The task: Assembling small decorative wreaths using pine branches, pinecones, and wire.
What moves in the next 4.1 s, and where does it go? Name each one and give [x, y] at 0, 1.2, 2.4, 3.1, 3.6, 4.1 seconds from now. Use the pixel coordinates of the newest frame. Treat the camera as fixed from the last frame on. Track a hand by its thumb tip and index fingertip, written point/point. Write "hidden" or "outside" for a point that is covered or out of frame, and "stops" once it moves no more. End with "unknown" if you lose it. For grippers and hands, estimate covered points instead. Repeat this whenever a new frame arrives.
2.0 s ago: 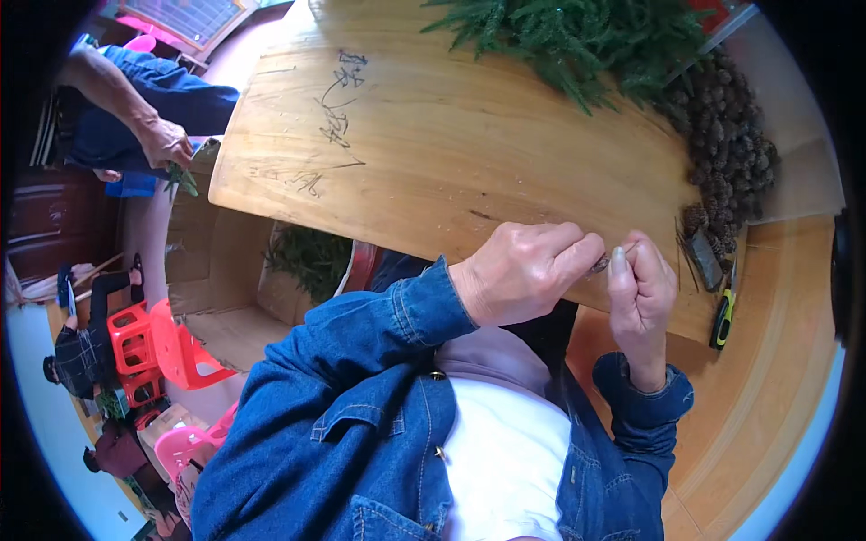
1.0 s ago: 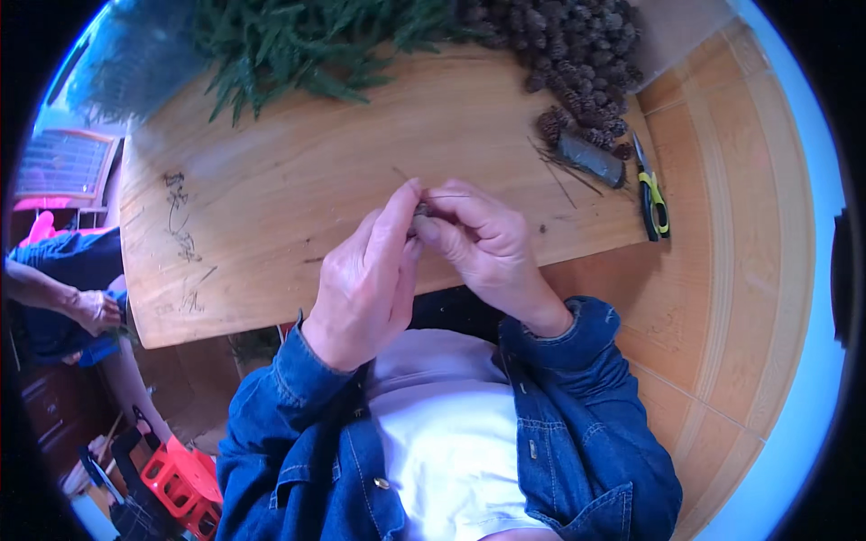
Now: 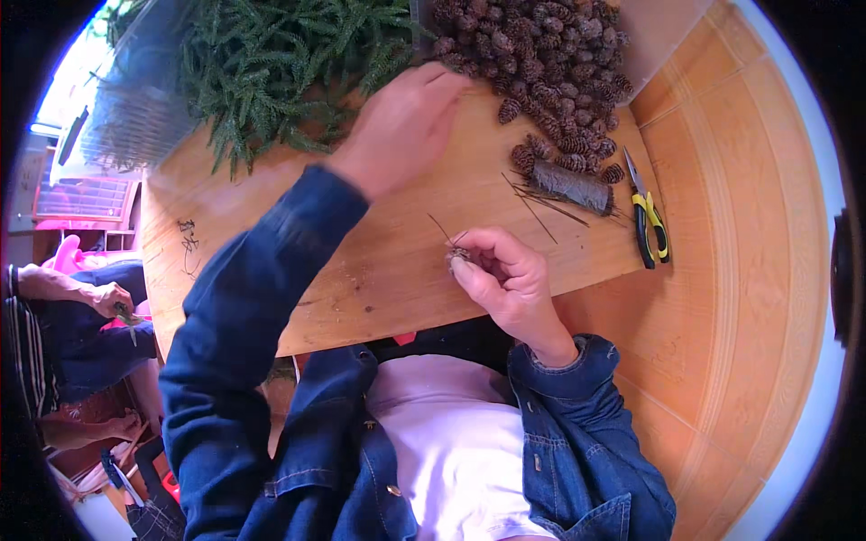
small pinecone with wire stem: [460, 256] [438, 263] [387, 209] [377, 228] [420, 247] [390, 271]
small green pine sprig wreath: hidden hidden [284, 169] [327, 271] [328, 268] [336, 287]
left hand: [449, 105]/[456, 87] [290, 61]/[289, 52] [248, 176]/[272, 178] [271, 257]/[306, 221] [298, 285]/[293, 246] [291, 293]/[300, 241]
right hand: [454, 272]/[448, 247] [440, 276]/[432, 251] [385, 232]/[368, 195] [370, 246]/[370, 214] [406, 264]/[410, 230] [384, 285]/[376, 254]

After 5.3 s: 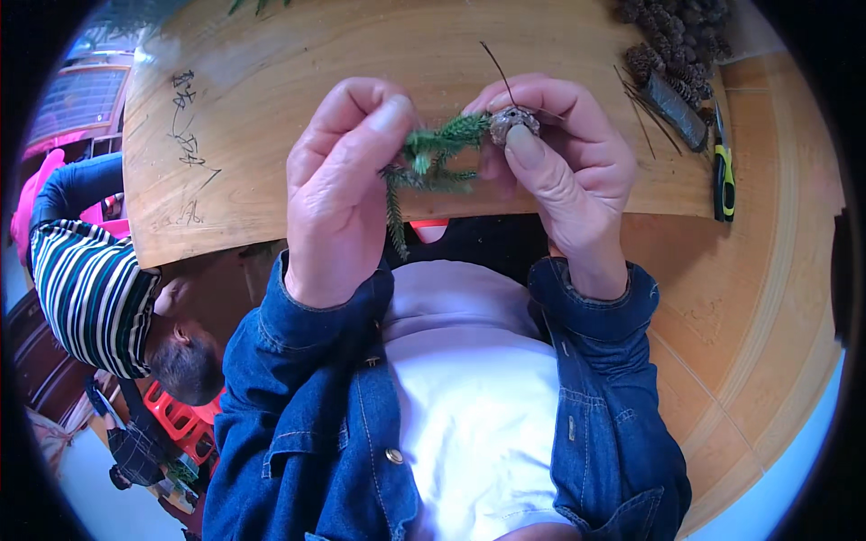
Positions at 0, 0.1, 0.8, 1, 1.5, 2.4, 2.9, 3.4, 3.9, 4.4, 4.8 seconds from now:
small pinecone with wire stem: [513, 126] [512, 129] [527, 131] [523, 138] [521, 147] [513, 219] [500, 200] [489, 210] stops
small green pine sprig wreath: [433, 151] [438, 158] [454, 161] [457, 164] [464, 173] [445, 151] [462, 159] [467, 168] [467, 178] [476, 185] [480, 186]
left hand: [353, 113]/[407, 106] [398, 125]/[425, 122] [434, 183]/[446, 146] [429, 181]/[441, 145] [442, 180]/[450, 166] [435, 167]/[431, 145] [457, 184]/[452, 169] [441, 205]/[444, 194] [449, 218]/[455, 191] [465, 215]/[459, 187] [467, 214]/[462, 188]
right hand: [516, 142]/[503, 99] [512, 143]/[504, 101] [520, 151]/[518, 105] [515, 159]/[517, 111] [509, 167]/[521, 124] [496, 242]/[508, 197] [488, 223]/[504, 186] [486, 243]/[486, 112] [483, 230]/[472, 152] [479, 233]/[489, 162] [482, 229]/[495, 163]

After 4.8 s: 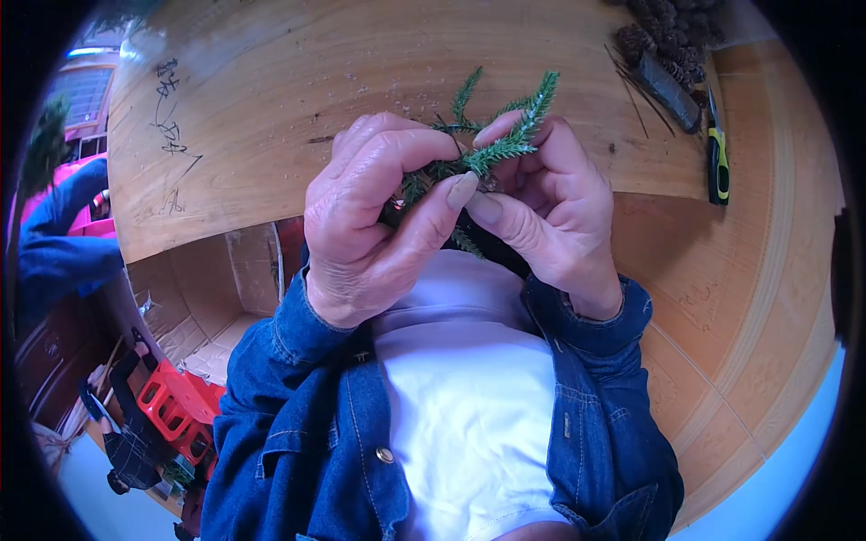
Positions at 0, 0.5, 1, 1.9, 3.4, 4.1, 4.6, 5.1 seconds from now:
small pinecone with wire stem: [486, 183] [490, 183] [488, 180] [470, 185] [452, 206] [443, 188] [431, 152] [439, 173]
small green pine sprig wreath: [471, 157] [477, 159] [487, 152] [453, 141] [424, 166] [406, 167] [428, 109] [436, 107]
left hand: [457, 188]/[452, 158] [462, 194]/[459, 159] [463, 181]/[460, 153] [448, 166]/[453, 152] [451, 188]/[448, 163] [424, 178]/[430, 152] [409, 149]/[424, 126] [418, 175]/[440, 149]
right hand: [473, 202]/[486, 134] [471, 215]/[482, 137] [468, 206]/[480, 139] [504, 132]/[505, 112] [473, 161]/[473, 147] [456, 158]/[484, 140] [491, 133]/[505, 123] [467, 182]/[487, 162]

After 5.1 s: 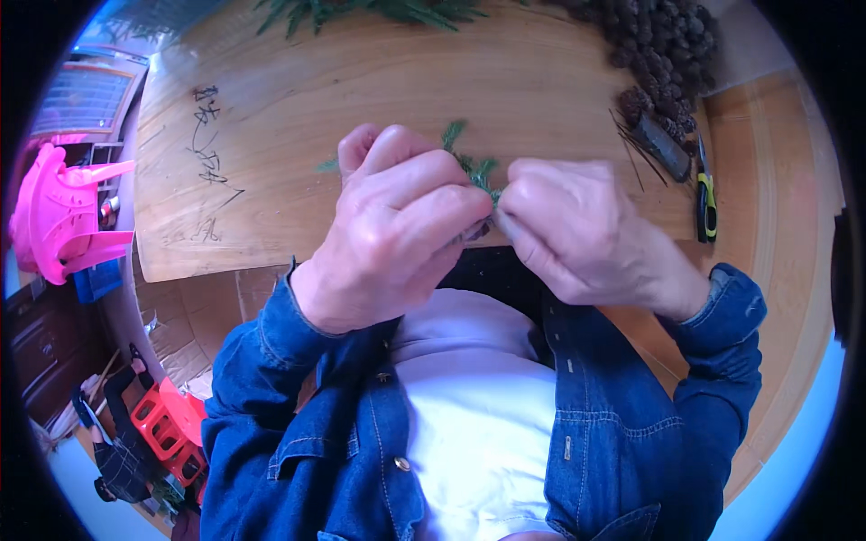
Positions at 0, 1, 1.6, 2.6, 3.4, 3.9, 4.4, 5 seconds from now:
small pinecone with wire stem: [475, 230] [478, 228] hidden [438, 227] [439, 242] [449, 240] [433, 238] [438, 239]
small green pine sprig wreath: [474, 173] [466, 175] [474, 191] [437, 189] [437, 208] [446, 200] [417, 203] [423, 203]
yellow and black needle-nose pliers: [705, 193] [705, 193] [705, 193] [703, 168] [722, 206] [589, 249] [548, 244] [551, 241]
left hand: [456, 230]/[478, 211] [452, 232]/[474, 212] [453, 245]/[473, 227] [431, 188]/[428, 182] [441, 197]/[434, 198] [454, 193]/[453, 188] [433, 191]/[433, 187] [435, 189]/[438, 189]
right hand: [496, 238]/[514, 222] [502, 248]/[520, 236] [508, 248]/[531, 239] [689, 182]/[689, 177] [733, 221]/[721, 219] [607, 329]/[594, 285] [573, 321]/[558, 284] [573, 311]/[561, 279]

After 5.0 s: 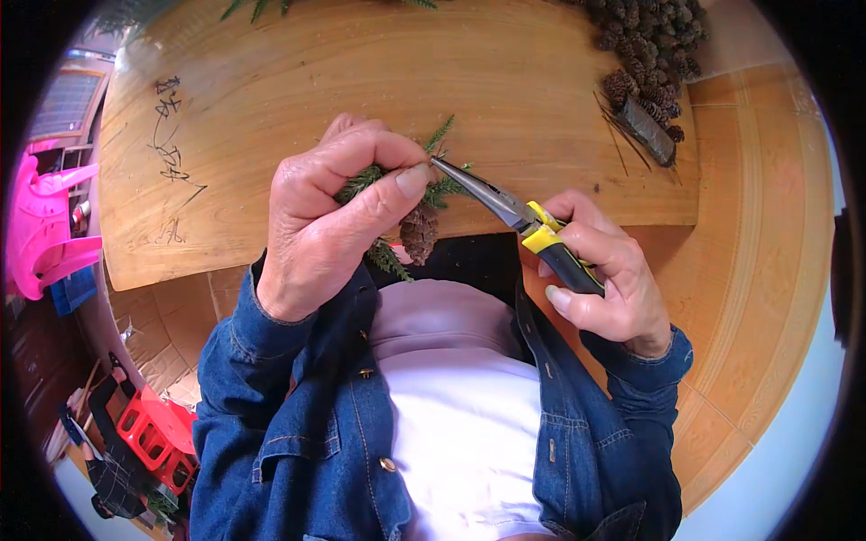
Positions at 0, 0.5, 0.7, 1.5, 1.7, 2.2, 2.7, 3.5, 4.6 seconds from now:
small pinecone with wire stem: [419, 233] [400, 230] [398, 238] [408, 253] [418, 260] [431, 261] [426, 265] [428, 182] [215, 173]
small green pine sprig wreath: [402, 193] [399, 190] [402, 193] [420, 202] [435, 203] [448, 209] [443, 201] [429, 159] [159, 192]
yellow and black needle-nose pliers: [536, 230] [524, 222] [546, 227] [558, 231] [553, 245] [547, 251] [542, 249] [517, 233] [482, 207]
left hand: [416, 178]/[418, 177] [390, 154]/[408, 152] [394, 163]/[411, 161] [405, 189]/[411, 179] [403, 207]/[407, 180] [411, 221]/[417, 188] [412, 221]/[417, 176] [387, 179]/[391, 150] [201, 189]/[175, 181]
right hand: [562, 303]/[549, 271] [562, 265]/[556, 239] [564, 286]/[553, 257] [575, 307]/[563, 271] [590, 332]/[564, 282] [595, 339]/[563, 290] [585, 318]/[557, 282] [545, 337]/[520, 265] [505, 311]/[493, 256]

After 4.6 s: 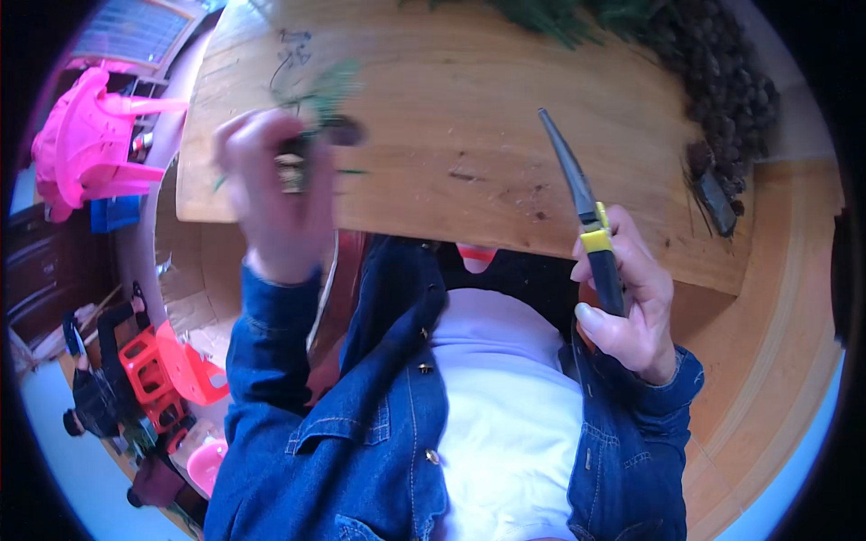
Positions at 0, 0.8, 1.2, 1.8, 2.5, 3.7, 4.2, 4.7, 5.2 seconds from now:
small pinecone with wire stem: [342, 131] [201, 211] hidden hidden hidden hidden hidden hidden [262, 177]
small green pine sprig wreath: [311, 122] [181, 197] [204, 194] stops
yellow and black needle-nose pliers: [593, 230] [745, 264] [739, 229] [743, 235] stops
thin brown wire piece: [700, 212] [700, 212] [700, 212] [700, 212] [683, 218] [689, 217] [704, 219] [675, 172] [567, 163]
small brown pinecone: [698, 157] [698, 157] [698, 157] [698, 157] [698, 157] [698, 157] [694, 147] [624, 140] [552, 166]
left hand: [320, 143]/[300, 125] [182, 186]/[171, 171] [478, 179]/[492, 152] [649, 192]/[651, 185] [660, 178]/[669, 175] [653, 182]/[663, 178] [680, 139]/[701, 145] [614, 126]/[620, 118] [533, 179]/[534, 133]
right hand: [587, 324]/[584, 276] [726, 275]/[734, 279] [727, 247]/[738, 246] [690, 252]/[697, 233] [681, 259]/[690, 251] [682, 241]/[691, 239] [693, 246]/[695, 243] [664, 217]/[662, 209] [573, 220]/[574, 209]

